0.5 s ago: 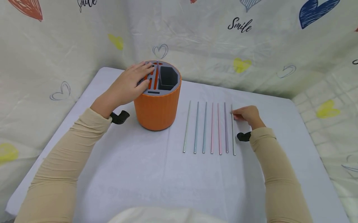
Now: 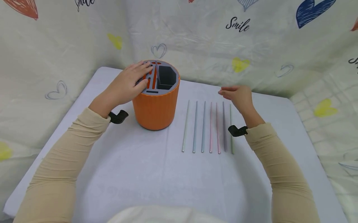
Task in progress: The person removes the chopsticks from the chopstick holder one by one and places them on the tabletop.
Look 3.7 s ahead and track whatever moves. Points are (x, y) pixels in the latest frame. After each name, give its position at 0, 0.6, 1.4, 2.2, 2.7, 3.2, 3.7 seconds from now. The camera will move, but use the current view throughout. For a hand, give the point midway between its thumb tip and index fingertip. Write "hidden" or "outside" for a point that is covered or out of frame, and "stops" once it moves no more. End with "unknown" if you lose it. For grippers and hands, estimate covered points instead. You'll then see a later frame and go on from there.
light purple chopstick: (158, 72) (158, 72) (158, 71) (203, 71) (234, 70) (242, 117) (243, 125)
right hand: (225, 90) (188, 71) (161, 73) unknown

